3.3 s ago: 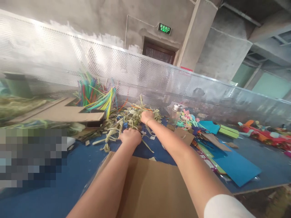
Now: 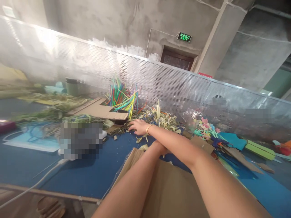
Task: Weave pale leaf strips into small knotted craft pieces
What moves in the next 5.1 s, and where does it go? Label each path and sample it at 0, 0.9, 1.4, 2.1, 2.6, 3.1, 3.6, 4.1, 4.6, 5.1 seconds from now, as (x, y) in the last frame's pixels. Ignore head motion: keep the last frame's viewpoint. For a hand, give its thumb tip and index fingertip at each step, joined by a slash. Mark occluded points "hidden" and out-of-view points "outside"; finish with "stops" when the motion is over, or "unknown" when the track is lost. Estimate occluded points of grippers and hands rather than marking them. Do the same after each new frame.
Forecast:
pile of pale leaf strips: (157, 122) (157, 122) (160, 122) (158, 122) (163, 122) (165, 122) (166, 123) (166, 123) (166, 123) (161, 122)
long pale leaf strip: hidden hidden hidden hidden hidden (171, 115) (164, 126) (164, 127) (154, 120) hidden
left hand: (170, 148)/(170, 141) (171, 152)/(170, 149) (170, 151)/(169, 149) (161, 139)/(158, 136) (156, 129)/(156, 122) (164, 126)/(164, 126) (164, 121)/(160, 125) (157, 119)/(155, 122) (150, 118)/(148, 117) (151, 120)/(147, 116)
right hand: (136, 132)/(129, 130) (162, 119)/(159, 116) (162, 121)/(167, 117) (166, 118)/(162, 117) (175, 133)/(176, 132) (171, 118)/(172, 117) (165, 128)/(165, 128) (173, 132)/(175, 133) (177, 135)/(179, 137) (161, 122)/(166, 118)

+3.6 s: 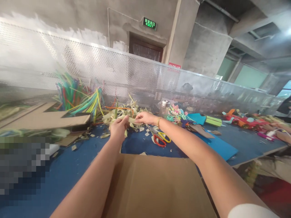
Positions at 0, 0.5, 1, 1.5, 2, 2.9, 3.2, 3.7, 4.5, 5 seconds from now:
long pale leaf strip: (132, 121) (133, 121) (121, 117) hidden hidden hidden hidden hidden hidden hidden
short pale leaf piece: hidden hidden hidden hidden hidden hidden (140, 110) (138, 122) stops
left hand: (130, 116)/(127, 121) (122, 116)/(121, 119) (115, 116)/(114, 115) (117, 118)/(111, 114) (118, 120)/(115, 116) (121, 119)/(123, 115) (128, 121)/(128, 118) (136, 121)/(133, 121) (135, 121)/(132, 122) (137, 122)/(133, 121)
right hand: (134, 123)/(135, 123) (143, 125)/(146, 125) (150, 126)/(152, 127) (133, 117)/(139, 112) (127, 126)/(121, 124) (146, 110)/(146, 111) (140, 110)/(139, 110) (142, 123)/(141, 116) (142, 129)/(141, 125) (138, 127)/(140, 126)

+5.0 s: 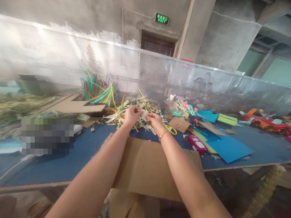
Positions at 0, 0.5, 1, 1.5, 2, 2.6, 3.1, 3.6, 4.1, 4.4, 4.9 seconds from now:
scissors with red and yellow handles: (169, 130) (169, 130) (169, 130) (169, 130) (169, 130) (163, 129) (155, 114) (151, 119) (151, 120) (151, 120) (156, 119)
short pale leaf piece: (145, 114) (144, 113) (140, 109) (144, 114) (147, 115) (137, 111) (135, 109) (136, 107) (137, 107) (138, 109) (140, 110)
left hand: (144, 112)/(141, 111) (145, 110)/(140, 113) (141, 108)/(137, 110) (145, 111)/(141, 110) (143, 116)/(142, 117) (138, 111)/(136, 113) (137, 108)/(136, 109) (136, 107)/(133, 108) (139, 109)/(135, 109) (143, 110)/(138, 110) (142, 110)/(137, 110)
right hand: (145, 116)/(147, 116) (143, 119)/(145, 115) (145, 115)/(145, 116) (145, 117)/(146, 116) (153, 114)/(152, 113) (170, 135)/(167, 129) (157, 119)/(156, 116) (148, 124)/(151, 117) (148, 125)/(150, 119) (148, 124)/(150, 119) (151, 121)/(154, 118)

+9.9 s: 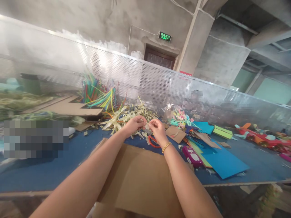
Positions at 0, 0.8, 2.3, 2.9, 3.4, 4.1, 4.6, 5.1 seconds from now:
pile of pale leaf strips: (130, 116) (130, 116) (130, 116) (130, 116) (130, 116) (133, 117) (135, 118) (137, 116)
short pale leaf piece: (147, 125) (147, 125) (146, 126) (147, 128) (141, 118) (128, 126) (128, 124) (133, 117)
left hand: (148, 124)/(146, 123) (148, 124)/(146, 123) (147, 128)/(147, 127) (146, 125)/(144, 126) (134, 115)/(135, 116) unknown
right hand: (149, 124)/(150, 124) (148, 124)/(150, 124) (147, 126)/(147, 126) (149, 126)/(150, 128) (141, 118)/(144, 120) (129, 127)/(131, 129) (129, 126)/(132, 129) (138, 121)/(139, 125)

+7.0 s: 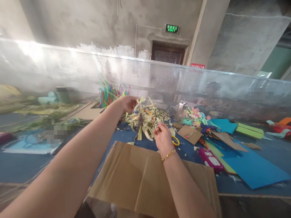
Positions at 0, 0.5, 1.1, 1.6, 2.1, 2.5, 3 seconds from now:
short pale leaf piece: (158, 125) (154, 119) (163, 118) (164, 118) (165, 117) (154, 120) (152, 115)
right hand: (160, 122)/(161, 126) (155, 122)/(156, 122) (166, 120)/(167, 121) (168, 120)/(168, 122) (166, 120)/(166, 122) (155, 124)/(153, 124) (162, 118)/(161, 119)

